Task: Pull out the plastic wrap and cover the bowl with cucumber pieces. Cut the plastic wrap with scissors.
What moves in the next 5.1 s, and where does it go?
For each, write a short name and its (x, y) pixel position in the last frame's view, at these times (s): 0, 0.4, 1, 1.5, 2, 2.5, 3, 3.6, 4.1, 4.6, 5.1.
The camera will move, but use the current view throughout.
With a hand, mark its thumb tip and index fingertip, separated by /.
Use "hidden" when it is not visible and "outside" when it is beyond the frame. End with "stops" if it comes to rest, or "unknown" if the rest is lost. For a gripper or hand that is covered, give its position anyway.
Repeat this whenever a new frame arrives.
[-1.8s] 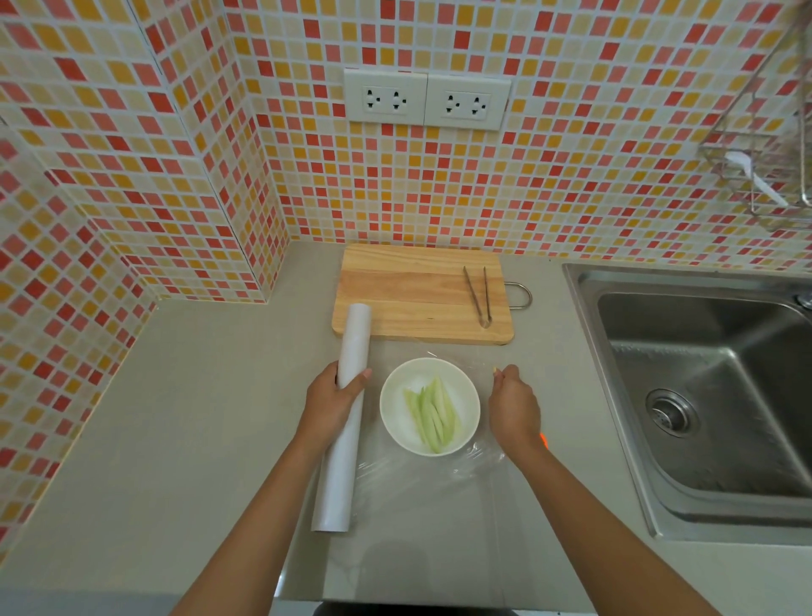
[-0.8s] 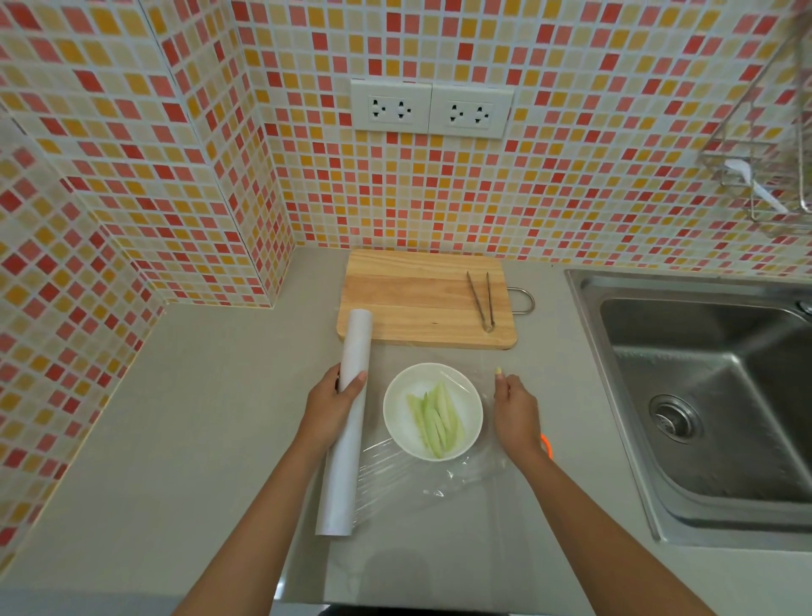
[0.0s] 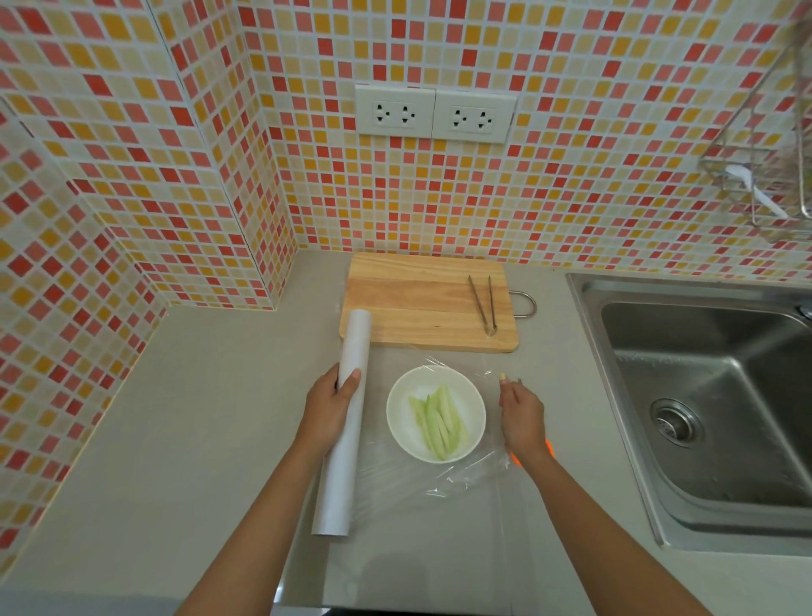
orange-handled scissors: (533, 442) (533, 442) (533, 442) (533, 442) (533, 442) (533, 442) (533, 442) (533, 442) (532, 441) (543, 459) (462, 502)
left hand: (356, 370)/(361, 377) (357, 368)/(363, 372) (361, 364)/(365, 368) (360, 367)/(363, 380) (358, 367)/(362, 375) (357, 368)/(362, 380) (358, 372)/(363, 382) (357, 369)/(362, 371) (357, 368)/(362, 376) (357, 371)/(356, 388) (360, 364)/(348, 392)
right hand: (507, 378)/(505, 407) (503, 384)/(500, 411) (512, 390)/(516, 400) (484, 368)/(486, 380) (507, 371)/(500, 386) (471, 387)/(453, 379) (474, 387)/(455, 392) (483, 379)/(477, 391) (524, 444)/(544, 454) (525, 454)/(533, 452) (472, 439)/(477, 447)

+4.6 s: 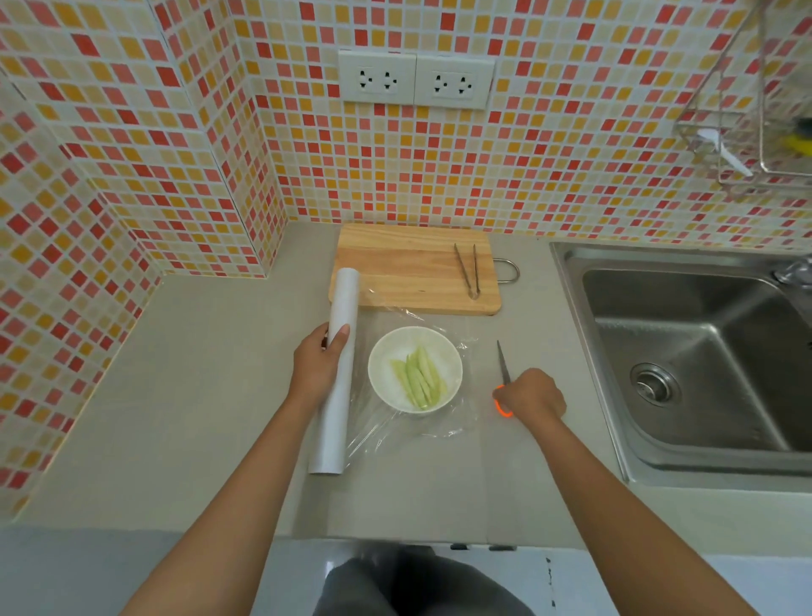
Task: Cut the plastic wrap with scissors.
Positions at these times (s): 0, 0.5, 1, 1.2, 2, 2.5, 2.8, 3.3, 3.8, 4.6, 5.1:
orange-handled scissors: (507, 387) (433, 387) (336, 530) (337, 559) (322, 526) (319, 510) (318, 494) (320, 471) (322, 450) (327, 411) (327, 389)
left hand: (344, 327)/(344, 345) (346, 319)/(335, 345) (346, 319)/(331, 344) (346, 320)/(333, 345) (342, 318)/(324, 345) (342, 317)/(324, 343) (342, 319)/(324, 344) (340, 321)/(322, 346) (342, 320)/(325, 344) (343, 317)/(335, 341) (345, 315)/(336, 339)
right hand: (502, 403)/(510, 401) (450, 383)/(454, 389) (364, 454)/(376, 492) (361, 477)/(372, 527) (345, 454)/(346, 502) (339, 453)/(348, 497) (344, 437)/(348, 482) (344, 417)/(348, 462) (344, 399)/(351, 440) (344, 374)/(352, 413) (342, 358)/(353, 397)

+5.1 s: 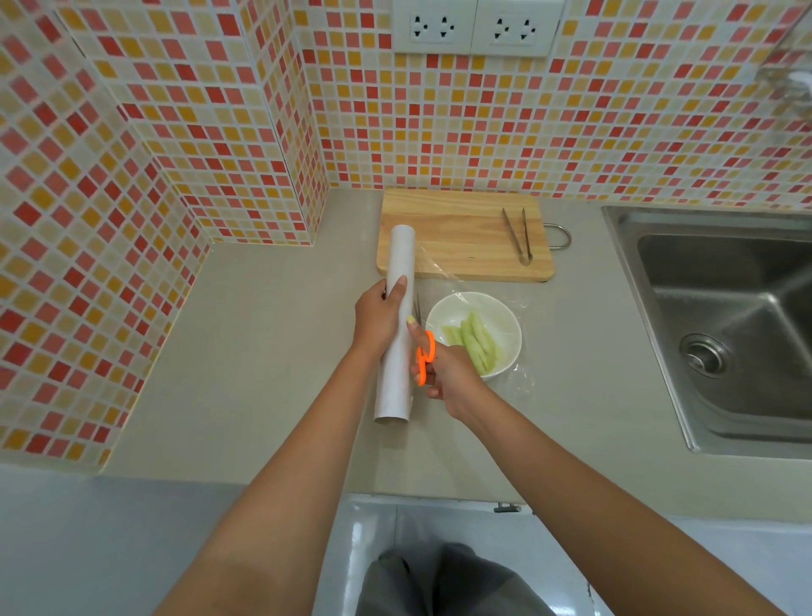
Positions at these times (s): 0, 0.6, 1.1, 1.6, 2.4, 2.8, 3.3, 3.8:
orange-handled scissors: (424, 343) (423, 323) (424, 304) (423, 291) (428, 274) (427, 266) (430, 258) (432, 251)
left hand: (403, 279)/(395, 304) (403, 278)/(398, 304) (402, 274)/(400, 299) (405, 272)/(408, 297) (398, 273)/(404, 300) (398, 274)/(412, 296) (399, 275)/(413, 291) (397, 277)/(407, 297)
right hand: (407, 321)/(418, 360) (405, 301)/(417, 337) (407, 279)/(417, 319) (407, 268)/(420, 307) (409, 253)/(427, 282) (406, 248)/(423, 274) (409, 237)/(427, 265) (410, 235)/(428, 257)

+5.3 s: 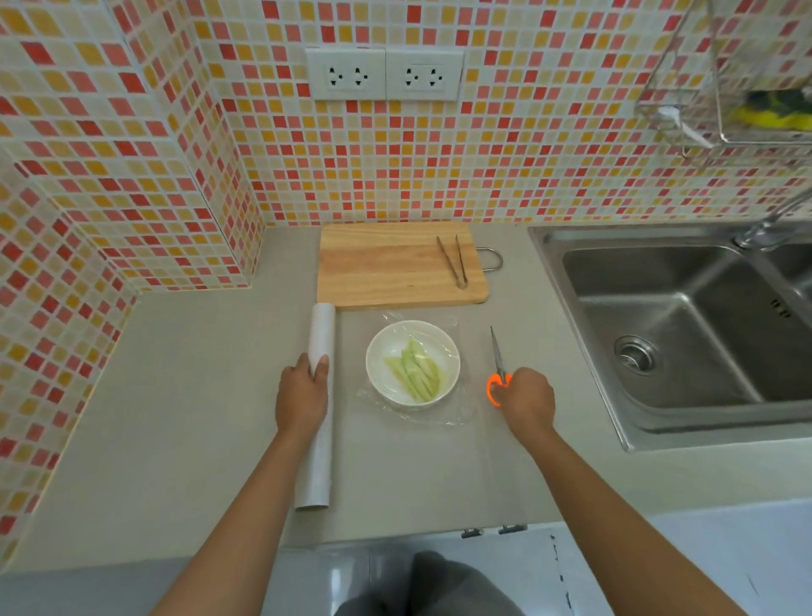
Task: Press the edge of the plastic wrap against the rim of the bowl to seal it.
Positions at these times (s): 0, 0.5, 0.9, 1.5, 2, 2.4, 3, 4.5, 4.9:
white roll of plastic wrap: (318, 403) (306, 415) (302, 416) (303, 414) stops
left hand: (321, 355)/(315, 374) (310, 370)/(289, 376) (313, 371)/(283, 372) (316, 348)/(306, 339) (375, 323)/(376, 346) (383, 319)/(386, 340) (367, 315)/(368, 334) (371, 338)/(378, 324) (364, 324)/(383, 319)
right hand: (500, 384)/(509, 398) (509, 388)/(514, 387) (509, 388)/(510, 385) (498, 363)/(503, 362) (445, 321)/(447, 344) (440, 329)/(436, 345) (444, 329)/(429, 329) (460, 313)/(440, 311) (443, 316)/(421, 326)

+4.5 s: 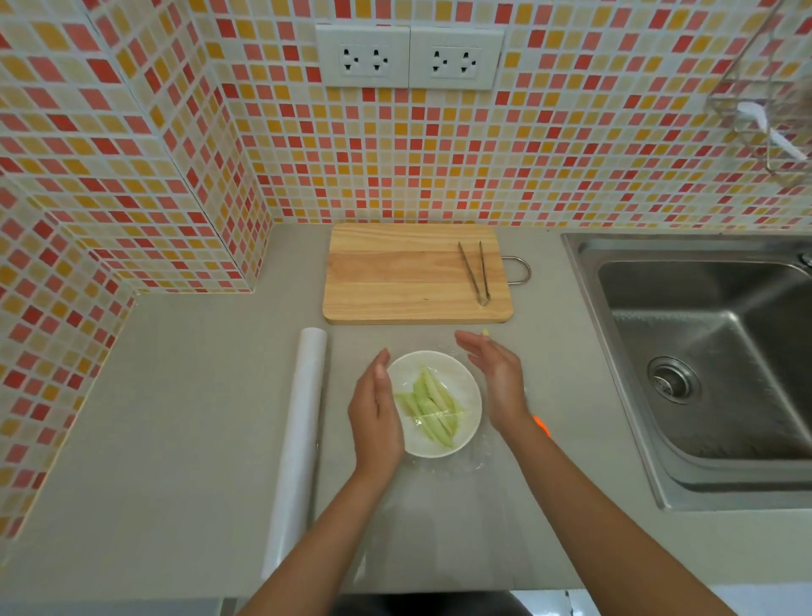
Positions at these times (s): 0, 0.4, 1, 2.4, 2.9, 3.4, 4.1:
left hand: (378, 370)/(387, 351) (371, 351)/(393, 342) (391, 351)/(400, 369) (395, 363)/(402, 363) (382, 342)/(394, 335) (379, 356)/(394, 339) (400, 359)/(403, 355)
right hand: (480, 341)/(457, 337) (461, 343)/(435, 352) (455, 331)/(435, 338) (451, 339)/(434, 349) (462, 348)/(451, 343) (480, 367)/(458, 372) (472, 358)/(461, 347)

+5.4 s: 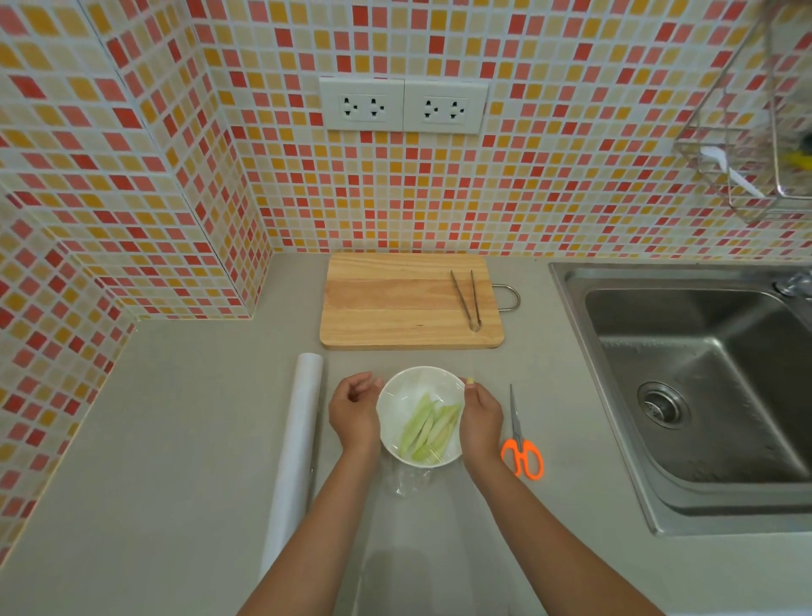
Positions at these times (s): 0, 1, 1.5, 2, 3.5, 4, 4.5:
left hand: (380, 384)/(374, 376) (379, 380)/(387, 364) (394, 356)/(405, 371) (405, 363)/(399, 376) (376, 380)/(382, 406) (380, 371)/(396, 402) (370, 361)/(368, 399)
right hand: (469, 389)/(450, 391) (468, 387)/(463, 406) (469, 387)/(458, 408) (467, 391)/(451, 404) (459, 379)/(447, 366) (469, 380)/(460, 370) (472, 383)/(463, 371)

